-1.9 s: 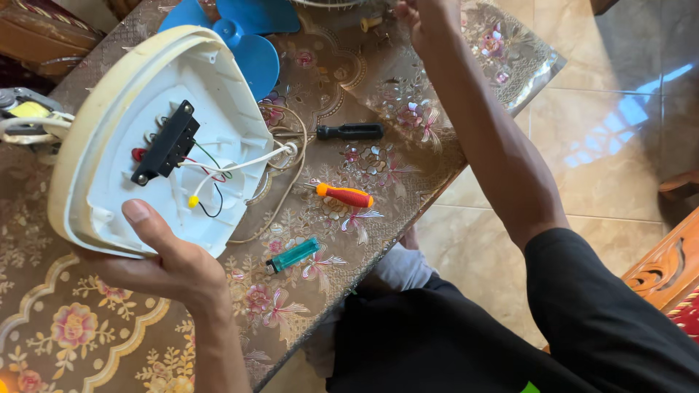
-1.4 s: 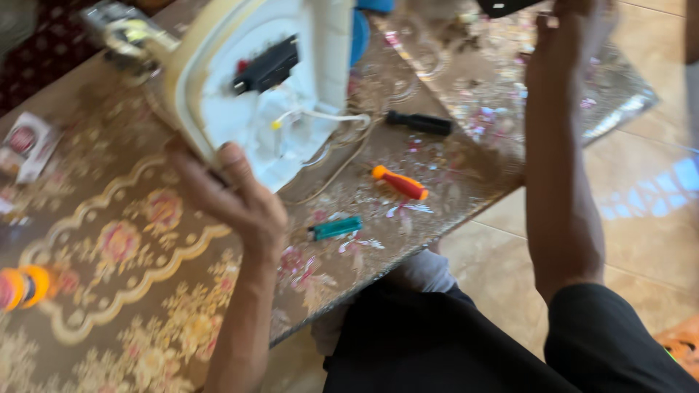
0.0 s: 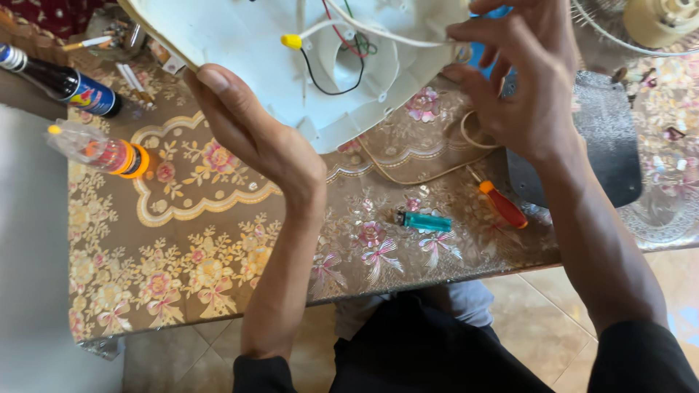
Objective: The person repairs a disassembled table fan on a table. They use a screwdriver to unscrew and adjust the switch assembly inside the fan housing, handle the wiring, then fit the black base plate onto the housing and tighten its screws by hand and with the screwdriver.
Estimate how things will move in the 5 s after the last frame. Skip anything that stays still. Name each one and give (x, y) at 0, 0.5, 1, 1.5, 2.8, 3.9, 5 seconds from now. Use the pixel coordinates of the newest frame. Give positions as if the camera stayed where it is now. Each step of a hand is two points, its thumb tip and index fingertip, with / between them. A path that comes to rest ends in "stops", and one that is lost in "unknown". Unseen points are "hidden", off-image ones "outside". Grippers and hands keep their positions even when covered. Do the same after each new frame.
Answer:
cream fan base housing: (300, 49) (280, 50) (276, 54) (306, 54) (332, 54) (297, 70) (317, 71)
beige power cord: (431, 175) (410, 180) (409, 182) (416, 182) stops
left hand: (211, 77)/(203, 50) (192, 94)/(202, 61) (196, 95)/(206, 63) (228, 91)/(212, 64) (344, 67)/(224, 62) (291, 65)/(240, 59) (310, 66)/(256, 70)
right hand: (460, 67)/(468, 35) (401, 119)/(421, 97) (398, 110)/(407, 97) (399, 107)/(435, 17) (408, 98)/(429, 25) (346, 90)/(332, 79) (362, 97)/(408, 36)

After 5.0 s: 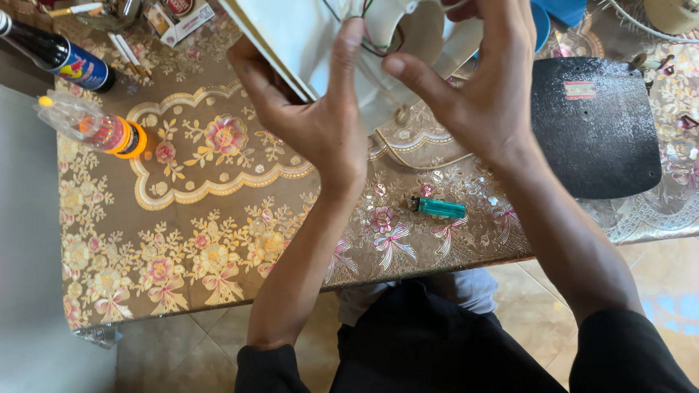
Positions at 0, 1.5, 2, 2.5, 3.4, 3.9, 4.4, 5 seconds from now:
cream fan base housing: (355, 38) (301, 40) (300, 39) (301, 41) (283, 50) (286, 49) (288, 49) (264, 49)
beige power cord: (426, 167) (426, 167) (427, 129) (453, 95) (418, 126) (416, 124) (420, 126) (443, 131)
left hand: (349, 32)/(289, 35) (355, 34)/(247, 26) (350, 32)/(250, 25) (346, 34)/(252, 31) (323, 30)/(236, 32) (328, 32)/(242, 32) (333, 29)/(260, 27) (310, 26)/(242, 24)
right hand: (399, 69)/(455, 2) (399, 101)/(429, 67) (428, 65)/(458, 63) (425, 65)/(458, 69) (430, 59)/(425, 39) (431, 64)/(431, 38) (422, 72)/(443, 50) (422, 78)/(495, 14)

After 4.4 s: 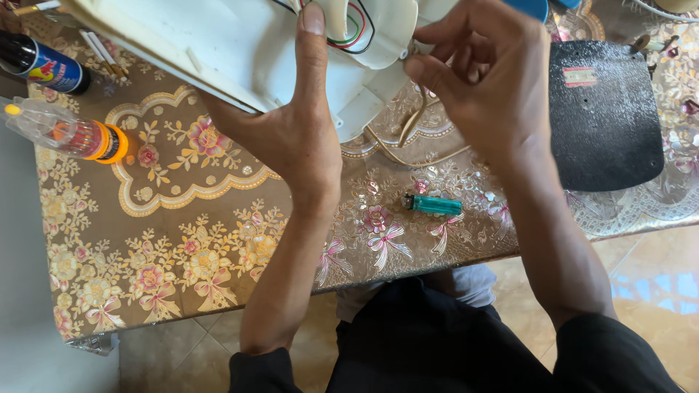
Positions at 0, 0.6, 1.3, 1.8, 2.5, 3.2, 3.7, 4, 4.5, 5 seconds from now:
cream fan base housing: (262, 46) (236, 47) (303, 39) (304, 29) (190, 11) outside (107, 11) (82, 2) outside (274, 1)
black base plate: (595, 116) (595, 116) (595, 116) (610, 138) (424, 31) outside outside outside outside outside
beige power cord: (410, 126) (439, 125) stops
left hand: (310, 22)/(231, 22) (283, 21)/(210, 20) (275, 33)/(217, 38) (261, 33)/(192, 43) (292, 21)/outside (207, 56)/(214, 29) (224, 34)/outside (258, 7)/outside (161, 74)/(173, 23) (160, 78)/(163, 23)
right hand: (410, 66)/(431, 41) (410, 73)/(488, 0) (690, 143)/outside (680, 166)/outside (564, 32)/outside outside outside outside outside outside

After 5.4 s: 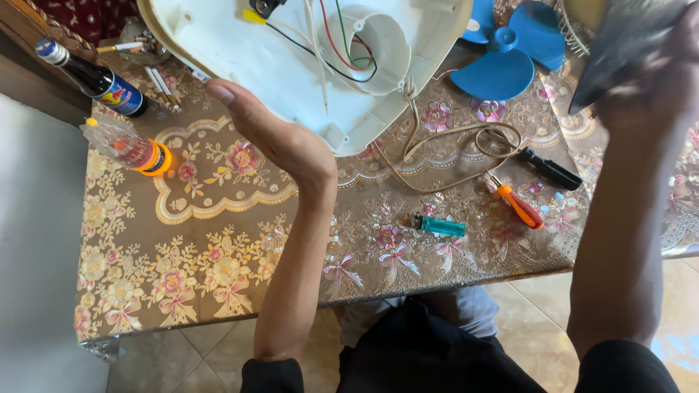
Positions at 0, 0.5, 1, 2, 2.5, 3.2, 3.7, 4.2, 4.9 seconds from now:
cream fan base housing: (311, 52) (314, 43) (312, 35) (313, 39) (313, 26) (214, 30) (203, 25) (205, 30) (157, 27)
black base plate: (628, 46) (606, 32) (599, 7) (597, 26) (542, 28) (365, 17) (344, 13) (335, 17) (316, 22)
left hand: (229, 99)/(216, 65) (224, 96)/(226, 53) (229, 98)/(229, 60) (230, 103)/(220, 71) (230, 108)/(230, 63) (243, 94)/(227, 33) (264, 74)/(238, 33) (292, 59)/(245, 31) (291, 47)/(244, 32)
right hand: (671, 11)/outside (666, 4)/(646, 9) (643, 55)/(657, 22) (600, 47)/(588, 36) (572, 32)/outside outside outside outside outside

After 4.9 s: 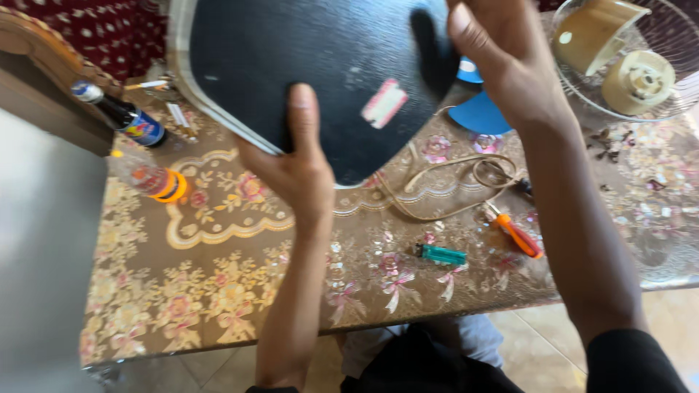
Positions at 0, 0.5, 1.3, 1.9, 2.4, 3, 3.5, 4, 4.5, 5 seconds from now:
cream fan base housing: (186, 76) (167, 79) (222, 88) (211, 80) (193, 87) (184, 86) (181, 92) (262, 90) (343, 90) (340, 93)
black base plate: (322, 71) (297, 71) (317, 79) (315, 79) (298, 87) (286, 84) (283, 87) (361, 98) (425, 103) (412, 129)
left hand: (300, 92)/(259, 78) (278, 85)/(255, 73) (332, 97)/(253, 62) (329, 94)/(254, 64) (301, 94)/(241, 63) (290, 97)/(221, 64) (283, 99)/(214, 67) (359, 117)/(318, 78) (418, 132)/(383, 83) (408, 123)/(361, 80)
right hand: (452, 24)/outside (418, 100)/(416, 44) (415, 75)/(411, 48) (401, 111)/(421, 55) (414, 108)/(425, 45) (427, 96)/(414, 58) (396, 126)/(409, 61) (473, 77)/(482, 31) (509, 57)/(516, 45) (481, 87)/(499, 64)

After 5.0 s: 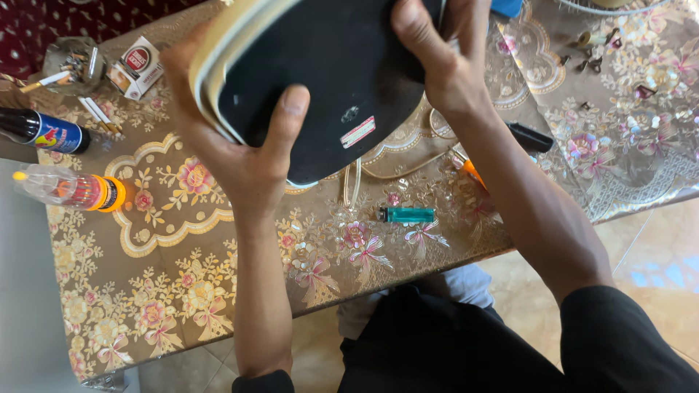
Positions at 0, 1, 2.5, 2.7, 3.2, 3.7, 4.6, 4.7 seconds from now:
cream fan base housing: (218, 60) (336, 19) (342, 66) (339, 67) stops
black base plate: (325, 87) (385, 70) (416, 51) stops
left hand: (304, 85)/(230, 40) (375, 106)/(331, 73) (382, 110)/(340, 86) (378, 110)/(338, 82) (379, 114)/(336, 82) (376, 109)/(337, 81) (373, 111)/(335, 82) (371, 112)/(334, 81)

